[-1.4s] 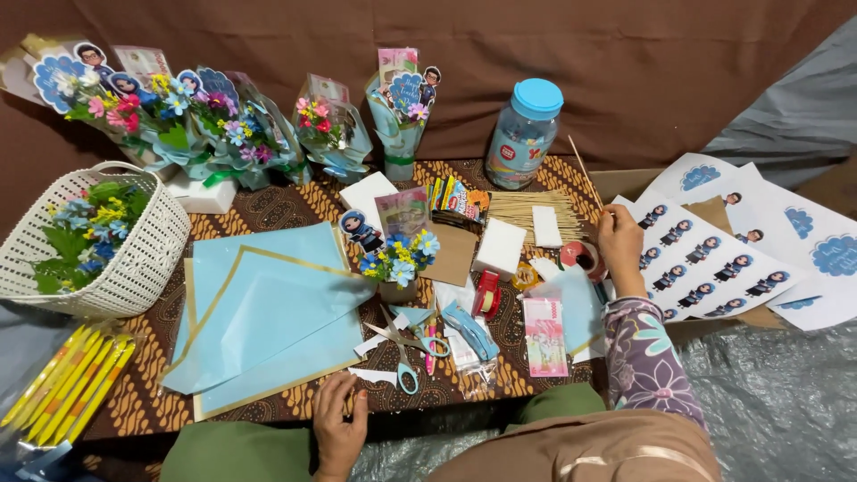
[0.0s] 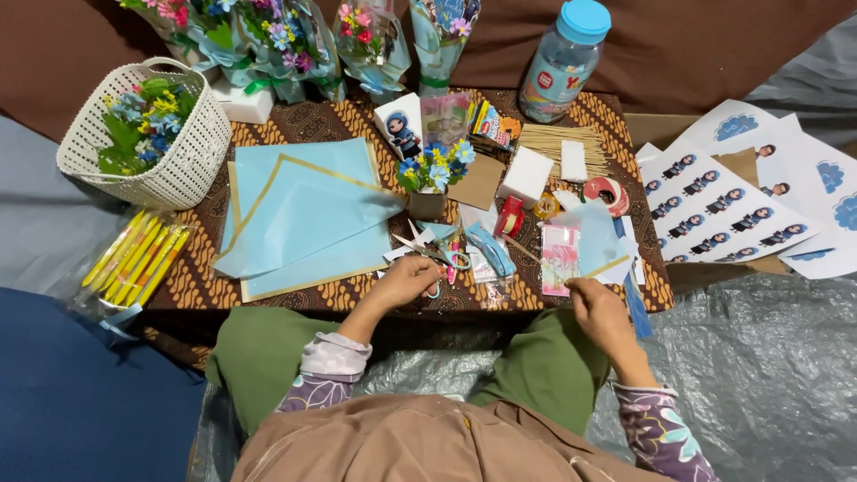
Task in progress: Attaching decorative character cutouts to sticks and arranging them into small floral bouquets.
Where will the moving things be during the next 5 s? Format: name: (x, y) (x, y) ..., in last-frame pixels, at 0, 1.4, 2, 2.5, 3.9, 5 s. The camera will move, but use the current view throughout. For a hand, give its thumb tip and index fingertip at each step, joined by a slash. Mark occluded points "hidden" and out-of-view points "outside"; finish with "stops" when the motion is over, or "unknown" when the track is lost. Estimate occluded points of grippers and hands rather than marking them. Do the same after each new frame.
wooden skewer: (537, 260) (506, 272) (507, 273) (526, 315) (494, 324) (479, 282)
light blue snack packet: (489, 250) (485, 248) (488, 250) (495, 259) (476, 262) (462, 255)
left hand: (438, 272)/(442, 282) (471, 221)/(474, 221) (481, 225)/(475, 222) (484, 237)/(481, 234) (493, 270)/(483, 276) (468, 262)/(457, 275)
right hand: (574, 294)/(564, 288) (517, 289)/(508, 279) (516, 290)/(507, 281) (505, 280)/(510, 254) (478, 282)/(477, 277) (481, 292)/(480, 293)

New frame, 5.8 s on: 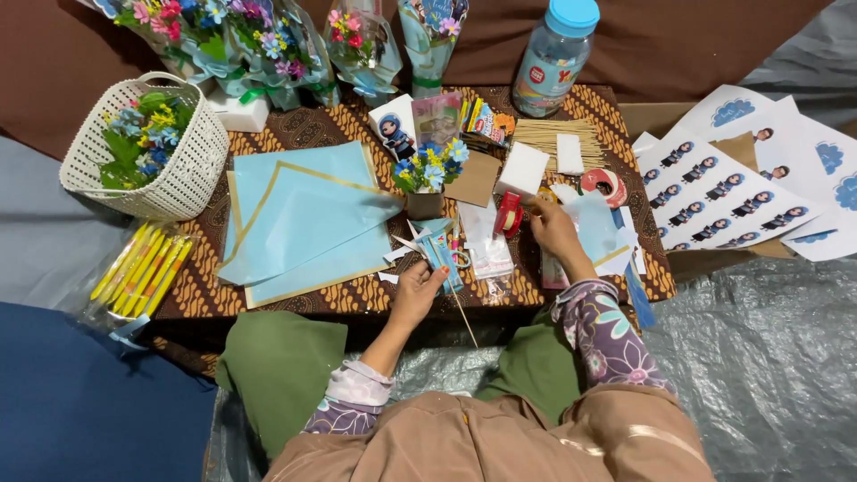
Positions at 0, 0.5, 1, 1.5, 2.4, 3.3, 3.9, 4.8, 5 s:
wooden skewer: (458, 305) (457, 303) (474, 279) (484, 259) hidden hidden hidden hidden hidden
light blue snack packet: (441, 260) (446, 261) (492, 243) (516, 241) (518, 261) (512, 260) (517, 262) (505, 260) (503, 260)
red tape dispenser: (508, 214) (506, 229) (519, 234) (519, 236) (524, 248) stops
left hand: (444, 273)/(442, 269) (448, 274)/(445, 275) (492, 258)/(494, 239) (506, 255)/(508, 239) (501, 264)/(505, 255) (494, 258)/(495, 255) (497, 260)/(501, 256) (486, 260)/(493, 252) (484, 260)/(491, 252)
right hand: (530, 217)/(523, 204) (512, 234)/(515, 233) (544, 238)/(539, 238) (528, 253)/(522, 242) (523, 250)/(530, 255) (529, 255)/(533, 258) (525, 252)/(535, 259) (535, 254)/(538, 262) (536, 254)/(541, 262)

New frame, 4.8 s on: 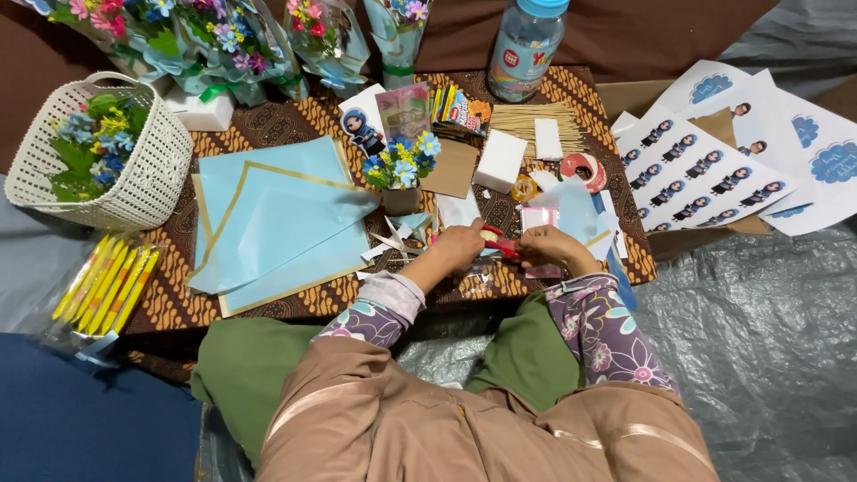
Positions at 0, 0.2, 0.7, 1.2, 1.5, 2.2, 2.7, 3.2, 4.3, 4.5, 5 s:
wooden skewer: hidden hidden hidden hidden hidden (484, 298) (485, 297) (484, 296) (473, 314) stops
light blue snack packet: (487, 252) (485, 252) (478, 248) (474, 244) (475, 235) (474, 237) (479, 243) (474, 240) (489, 255) stops
red tape dispenser: (498, 242) (499, 241) (492, 239) (485, 231) (469, 249) stops
left hand: (467, 252)/(474, 244) (465, 252)/(473, 244) (462, 259)/(464, 247) (460, 255)/(461, 246) (464, 251)/(467, 238) (487, 249)/(482, 252) (487, 257)/(485, 251) (474, 249)/(473, 248) (491, 274)/(487, 267) (493, 275)/(487, 268) (495, 281)/(487, 274)
right hand: (517, 245)/(520, 252) (518, 245)/(522, 253) (516, 250)/(516, 253) (514, 240)/(514, 240) (529, 227)/(530, 222) (480, 265)/(496, 246) (484, 269)/(499, 250) (513, 258)/(516, 243) (493, 263)/(489, 260) (494, 262)/(489, 261) (495, 268)/(498, 261)

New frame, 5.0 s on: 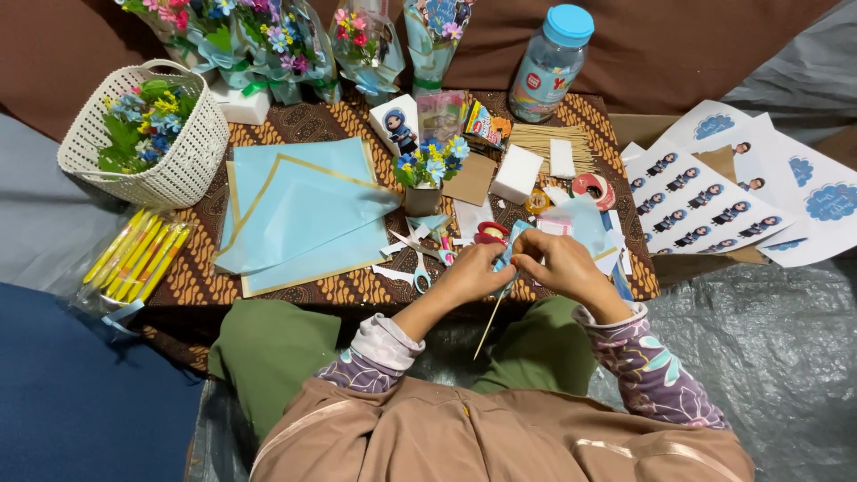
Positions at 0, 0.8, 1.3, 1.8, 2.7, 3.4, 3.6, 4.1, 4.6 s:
wooden skewer: (495, 308) (490, 306) (494, 303) (491, 297) (497, 300) (496, 292) (496, 284) (500, 280) (499, 274)
light blue snack packet: (510, 253) (510, 253) (510, 250) (501, 244) (503, 248) (495, 240) (485, 231) stops
left hand: (514, 273)/(505, 268) (508, 273)/(504, 264) (511, 267)/(511, 261) (508, 250)/(500, 255) (512, 261)/(506, 250) (481, 245)/(489, 243) (473, 236)/(478, 231) (490, 249)/(484, 232) (501, 259)/(485, 238)
right hand: (515, 261)/(518, 255) (510, 259)/(530, 220) (511, 255)/(523, 221) (529, 231)/(515, 227) (500, 247)/(501, 245) (530, 227)/(502, 231) (489, 280)/(493, 281) (492, 282)/(484, 287) (495, 276)/(485, 281)

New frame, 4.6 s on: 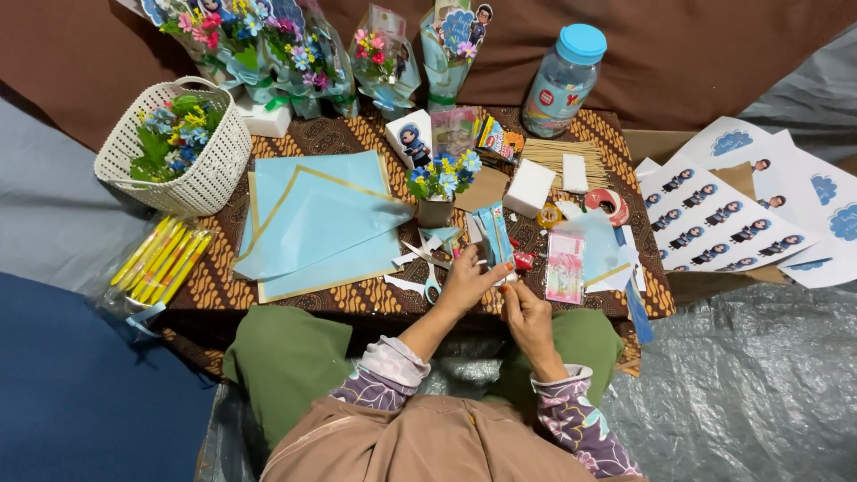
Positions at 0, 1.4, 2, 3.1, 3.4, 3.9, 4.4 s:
wooden skewer: (510, 287) (501, 284) (497, 285) (496, 307) (492, 310) (489, 310) (462, 301)
light blue snack packet: (494, 240) (488, 249) (486, 247) (489, 262) (487, 268) (483, 268) (460, 263)
left hand: (513, 271)/(497, 251) (481, 230)/(485, 233) (485, 231)/(489, 233) (502, 260)/(494, 257) (495, 266)/(491, 264) (494, 272)/(488, 262) (470, 263)/(464, 251)
right hand: (506, 289)/(496, 293) (500, 296)/(493, 296) (496, 296)/(491, 295) (493, 272)/(487, 270) (491, 278)/(487, 276) (489, 279)/(485, 275) (548, 261)/(545, 256)

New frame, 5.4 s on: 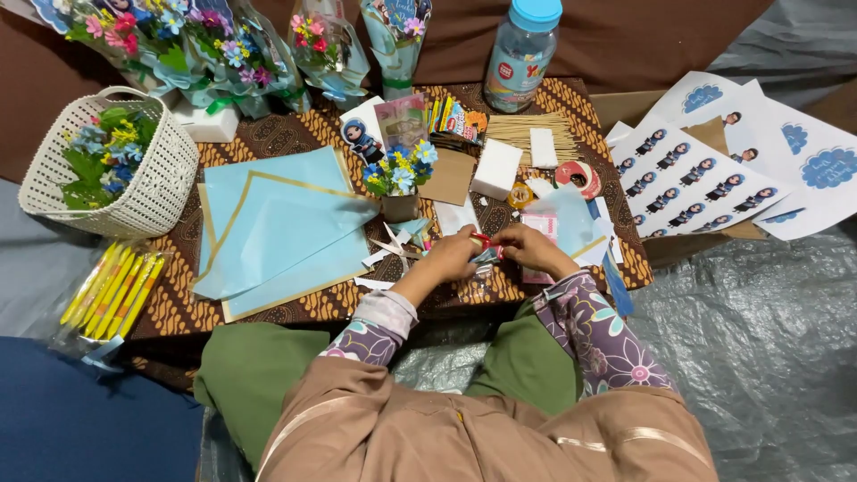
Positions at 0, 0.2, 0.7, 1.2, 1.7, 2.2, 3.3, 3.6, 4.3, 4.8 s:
wooden skewer: hidden hidden hidden hidden hidden hidden (439, 268) (440, 278) (453, 305) (452, 312)
light blue snack packet: (485, 254) (486, 261) (485, 259) (484, 257) (483, 255) (479, 250) (473, 235) (466, 230) (469, 257) (468, 264)
red tape dispenser: (487, 245) (488, 248) (485, 250) (490, 252) (492, 252) (490, 244) (465, 242) stops
left hand: (474, 270)/(480, 260) (475, 274)/(479, 265) (477, 270)/(478, 268) (472, 266)/(474, 264) (470, 270)/(475, 264) (466, 264)/(468, 257) (469, 252)/(470, 237) (464, 237)/(465, 221) (485, 258)/(485, 239) (488, 266)/(487, 248)
right hand: (505, 251)/(492, 241) (502, 255)/(494, 245) (496, 257)/(499, 258) (504, 253)/(506, 257) (510, 255)/(507, 257) (506, 252)/(504, 254) (526, 231)/(529, 223) (529, 219)/(529, 210) (484, 249)/(479, 249) (483, 249)/(485, 256)

